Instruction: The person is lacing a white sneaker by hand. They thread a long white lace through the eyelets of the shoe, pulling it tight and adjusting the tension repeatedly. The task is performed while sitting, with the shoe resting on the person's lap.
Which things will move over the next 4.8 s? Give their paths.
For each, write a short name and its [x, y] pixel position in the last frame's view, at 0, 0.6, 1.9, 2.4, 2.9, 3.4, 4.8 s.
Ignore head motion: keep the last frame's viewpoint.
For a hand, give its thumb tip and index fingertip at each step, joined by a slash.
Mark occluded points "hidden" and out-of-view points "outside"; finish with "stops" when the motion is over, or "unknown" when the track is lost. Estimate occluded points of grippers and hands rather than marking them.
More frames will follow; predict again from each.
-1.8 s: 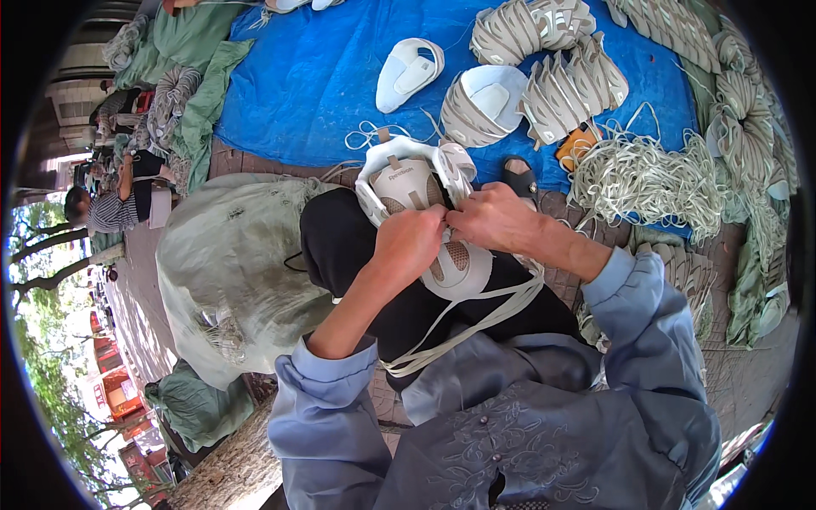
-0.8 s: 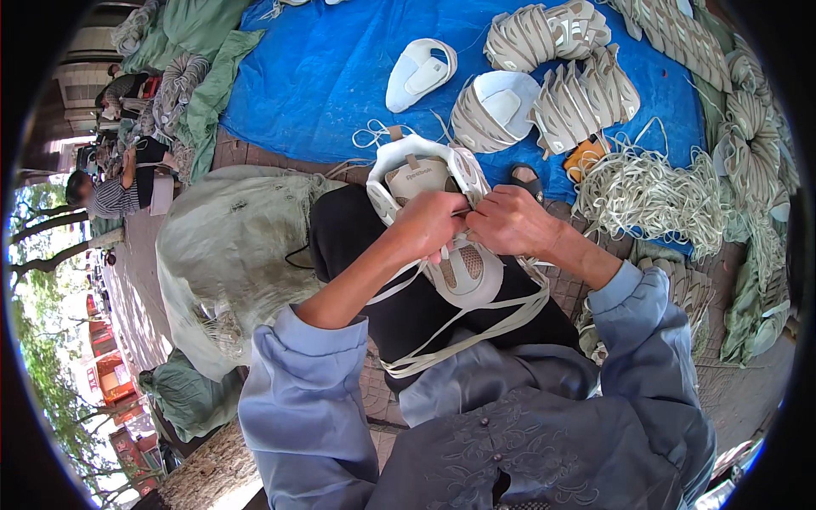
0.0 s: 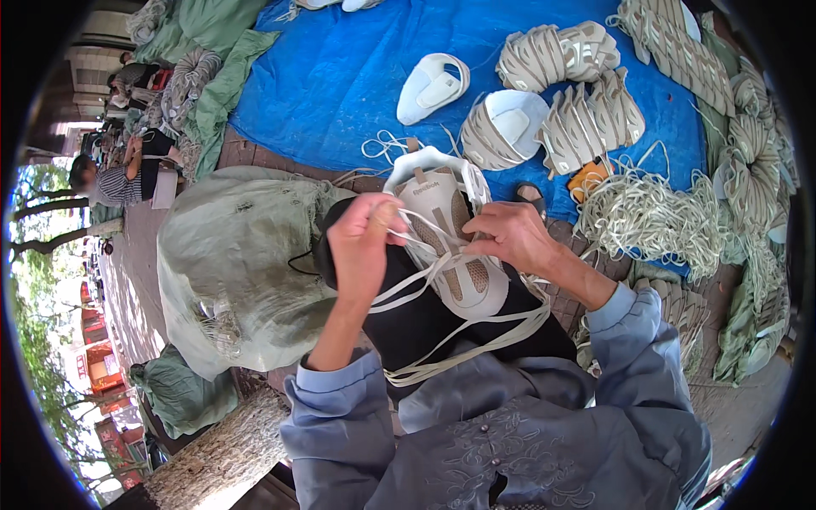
white and beige sneaker upper: [449, 233] [444, 244] [449, 248] [456, 237] [476, 230] [459, 231] [459, 231]
long white shoelace: [423, 245] [433, 226] [420, 214] [437, 202] [485, 200] [434, 229] [427, 237]
left hand: [388, 202]/[401, 203] [414, 198]/[433, 193] [411, 170]/[380, 142] [475, 325]/[480, 302] [467, 333]/[469, 311] [428, 278]/[432, 273] [404, 271]/[406, 267]
right hand: [472, 252]/[474, 233] [438, 224]/[436, 223] [422, 191]/[416, 215] [390, 69]/[396, 94] outside outside outside

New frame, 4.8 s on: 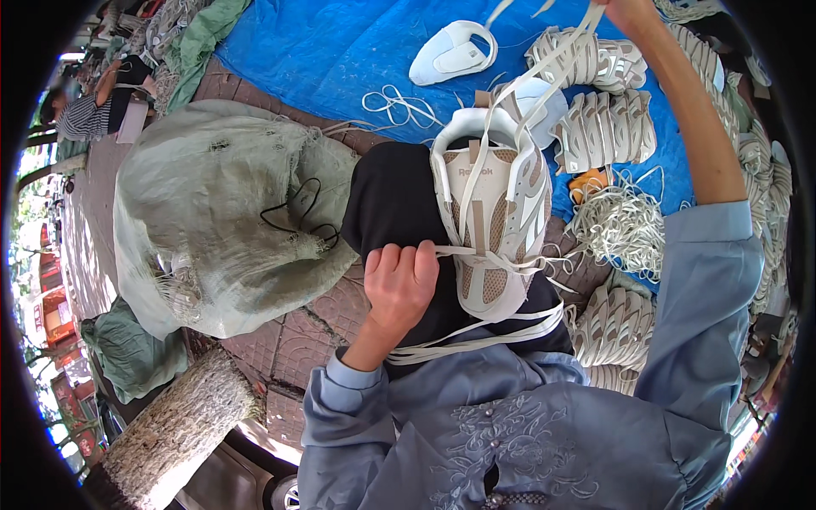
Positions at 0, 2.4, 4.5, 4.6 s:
long white shoelace: [469, 217] [487, 188] [499, 205] [498, 206]
left hand: [419, 247]/[425, 244] [471, 251]/[473, 250] [459, 243]/[473, 227] [457, 243]/[472, 229]

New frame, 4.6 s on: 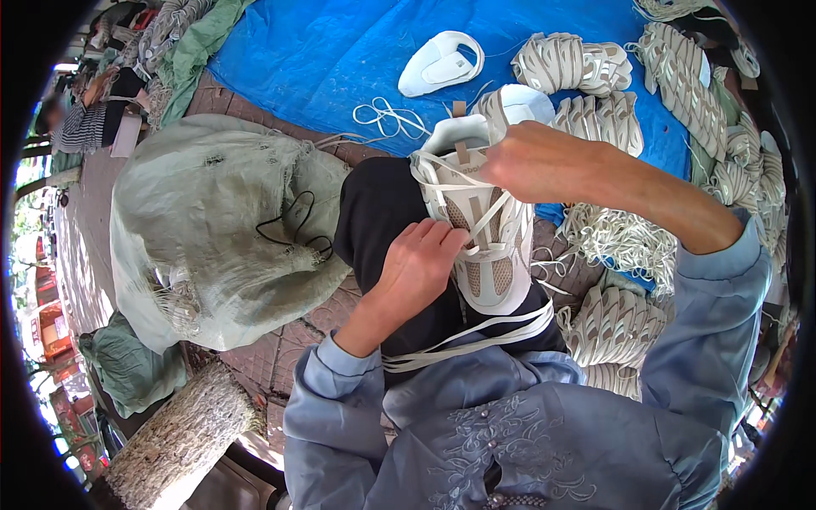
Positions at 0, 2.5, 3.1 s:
long white shoelace: [487, 213] [466, 230] [449, 239]
left hand: [449, 250]/[463, 236] [156, 219]/[160, 214] [145, 240]/[145, 237]

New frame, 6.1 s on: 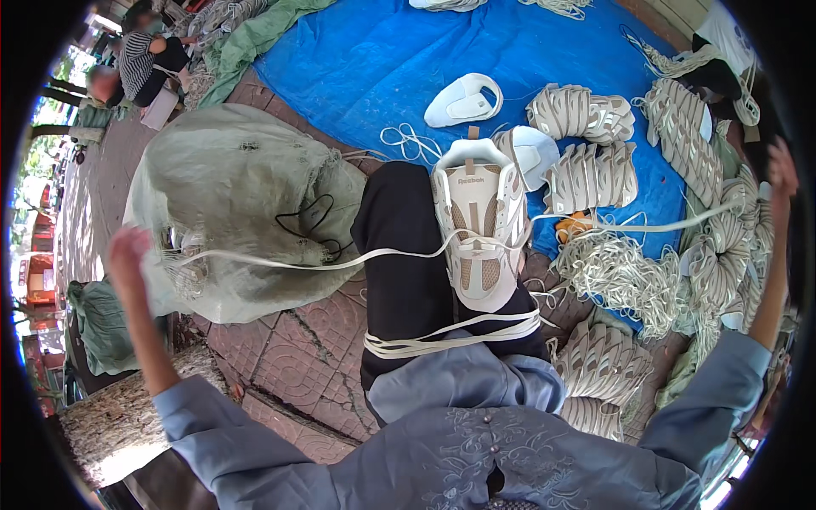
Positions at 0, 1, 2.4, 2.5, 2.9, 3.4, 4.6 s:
white and beige sneaker upper: [479, 224] [488, 230] [463, 227] stops
long white shoelace: [467, 237] [470, 241] [455, 245] [453, 247] [452, 246] [453, 246] [489, 240]
left hand: [122, 242]/[129, 230] [453, 245]/[454, 244] [430, 255]/[433, 248] [433, 254]/[434, 247] [437, 250]/[438, 243] [446, 252]/[444, 241] [495, 237]/[494, 233]
right hand: [779, 160]/[775, 140] [486, 243]/[482, 242] [461, 241]/[455, 241] [458, 245]/[452, 242] [457, 250]/[460, 243] [459, 245]/[465, 239] [501, 252]/[507, 246]

